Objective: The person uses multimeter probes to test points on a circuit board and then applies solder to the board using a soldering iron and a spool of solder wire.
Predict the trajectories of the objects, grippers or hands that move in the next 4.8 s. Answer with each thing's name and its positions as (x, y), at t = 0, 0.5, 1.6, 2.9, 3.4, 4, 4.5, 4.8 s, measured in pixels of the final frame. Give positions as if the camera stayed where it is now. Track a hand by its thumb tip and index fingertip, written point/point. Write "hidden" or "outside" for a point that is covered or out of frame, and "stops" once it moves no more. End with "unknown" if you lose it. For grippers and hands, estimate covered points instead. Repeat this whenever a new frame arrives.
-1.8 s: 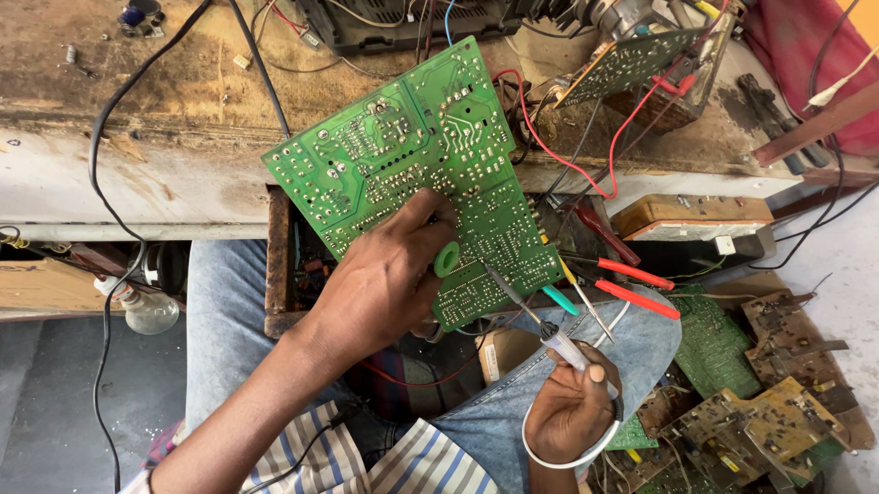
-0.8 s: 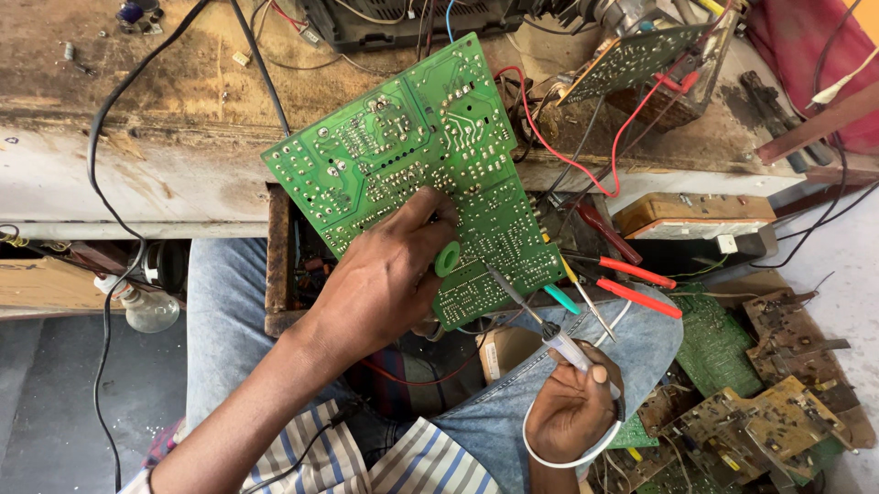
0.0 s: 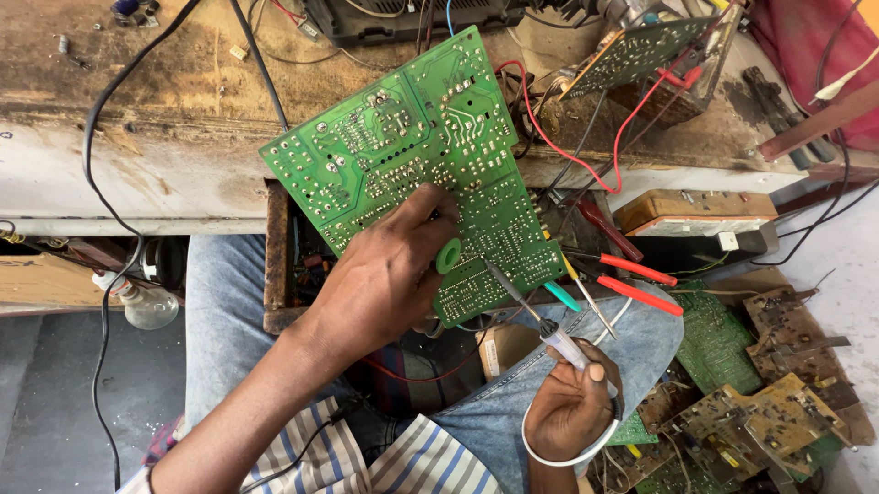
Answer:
soldering iron with pale lilac handle: (552, 332) (553, 333) (556, 331) (548, 351) (540, 346) stops
green spool of solder wire: (446, 257) (444, 256) (418, 273) (454, 264) (453, 265) (450, 263) stops
left hand: (441, 265)/(451, 234) (429, 268)/(450, 235) (422, 282)/(433, 253) (431, 275)/(462, 241) (427, 272)/(458, 241) (423, 269)/(457, 237) (431, 272)/(456, 238) (435, 271)/(457, 239)
right hand: (601, 371)/(578, 352) (605, 367)/(581, 351) (604, 366)/(588, 351) (571, 400)/(582, 385) (566, 393)/(571, 379) (564, 393)/(562, 371) (571, 386)/(565, 368) (583, 375)/(564, 358)

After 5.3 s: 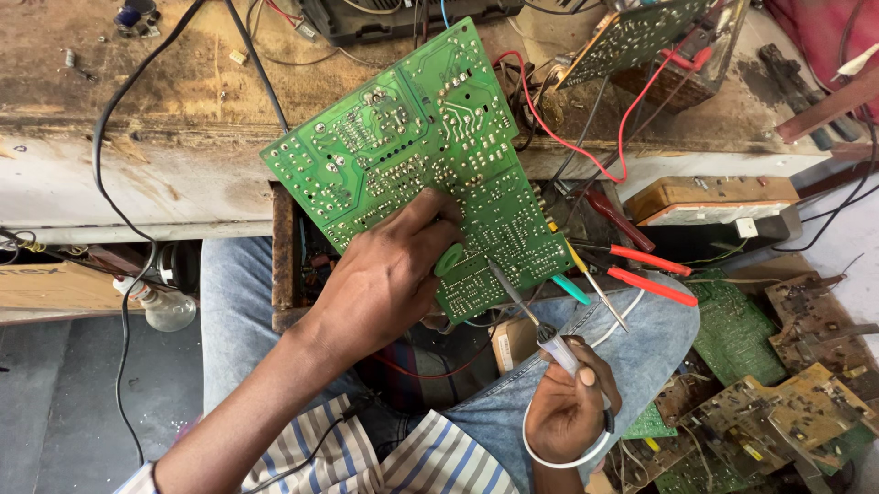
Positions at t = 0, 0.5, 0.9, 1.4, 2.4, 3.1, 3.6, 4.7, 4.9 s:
right hand: (583, 382)/(579, 365) (589, 372)/(571, 346) (577, 379)/(573, 360) (577, 386)/(577, 369) (591, 372)/(570, 345) stops

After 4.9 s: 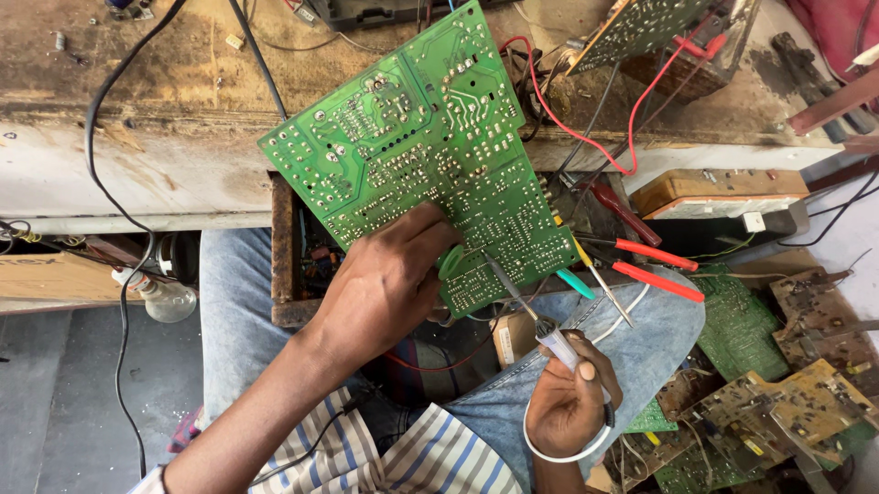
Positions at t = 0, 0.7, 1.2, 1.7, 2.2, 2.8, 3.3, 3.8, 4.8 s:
green spool of solder wire: (449, 262) (451, 262) (447, 259) (451, 262) (452, 260) (448, 261) (452, 262) (453, 262) (414, 301)
left hand: (432, 273)/(456, 237) (433, 277)/(457, 233) (429, 277)/(452, 236) (433, 277)/(456, 236) (434, 277)/(455, 233) (430, 276)/(452, 237) (432, 275)/(455, 237) (433, 277)/(457, 233) (400, 317)/(424, 278)

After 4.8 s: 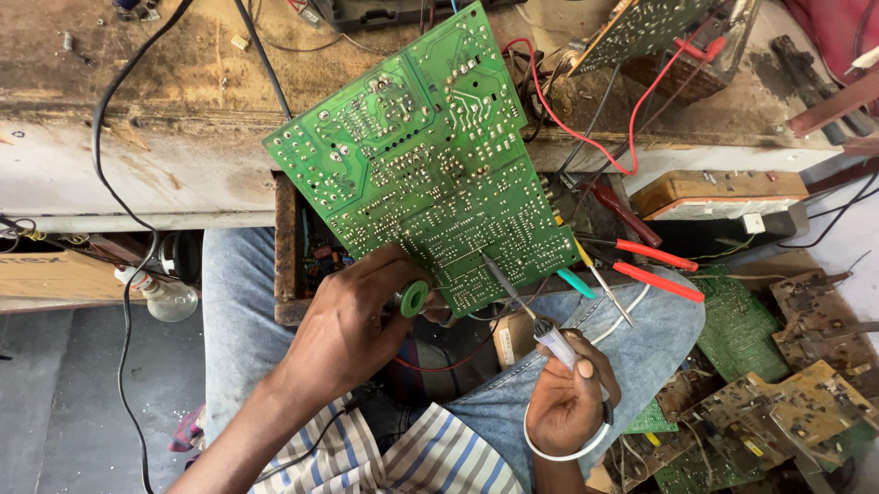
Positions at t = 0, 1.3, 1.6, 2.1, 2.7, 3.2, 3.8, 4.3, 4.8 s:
soldering iron with pale lilac handle: (547, 331) (545, 332) (546, 333) (576, 345) (539, 351) (548, 369) (539, 346) stops
green spool of solder wire: (413, 298) (409, 299) (409, 300) (435, 344) (463, 371) (397, 293) (415, 258) stops
left hand: (400, 314)/(424, 275) (403, 308)/(416, 281) (405, 309)/(417, 279) (457, 357)/(457, 344) (476, 399)/(478, 378) (417, 298)/(420, 280) (420, 282)/(423, 243) (414, 275)/(423, 237) (415, 275)/(422, 237)
right hand: (591, 368)/(569, 340) (590, 367)/(571, 340) (592, 368)/(572, 340) (643, 414)/(609, 359) (517, 387)/(541, 383) (566, 418)/(582, 376) (548, 373)/(555, 357) (557, 372)/(553, 342) (552, 371)/(552, 342)

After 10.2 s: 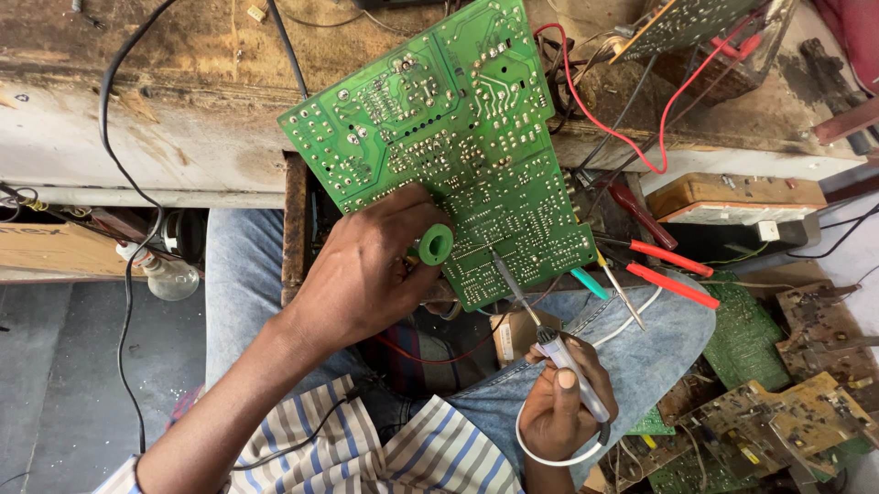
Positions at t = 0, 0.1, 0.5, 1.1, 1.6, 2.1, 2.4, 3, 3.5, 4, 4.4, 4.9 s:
soldering iron with pale lilac handle: (549, 340) (548, 339) (551, 342) (548, 339) (548, 341) (626, 347) (687, 259) (691, 212) (674, 174) (568, 368) (559, 350) (560, 341)
green spool of solder wire: (435, 244) (436, 244) (435, 244) (437, 243) (436, 244) (380, 252) (340, 254) stops
left hand: (431, 265)/(442, 230) (431, 265)/(441, 230) (429, 266)/(441, 228) (432, 263)/(443, 227) (431, 265)/(444, 227) (398, 264)/(403, 235) (377, 245)/(370, 233) (375, 249)/(369, 236) (373, 251)/(370, 238) (371, 247)/(368, 234) stops
right hand: (568, 371)/(566, 341) (569, 370)/(565, 341) (570, 372)/(565, 343) (567, 370)/(565, 340) (568, 371)/(566, 341) (619, 389)/(631, 366) (662, 290)/(693, 275) (696, 232)/(717, 210) (674, 194)/(681, 182) (579, 408)/(600, 387) (564, 382)/(587, 356) (568, 372)/(584, 352)

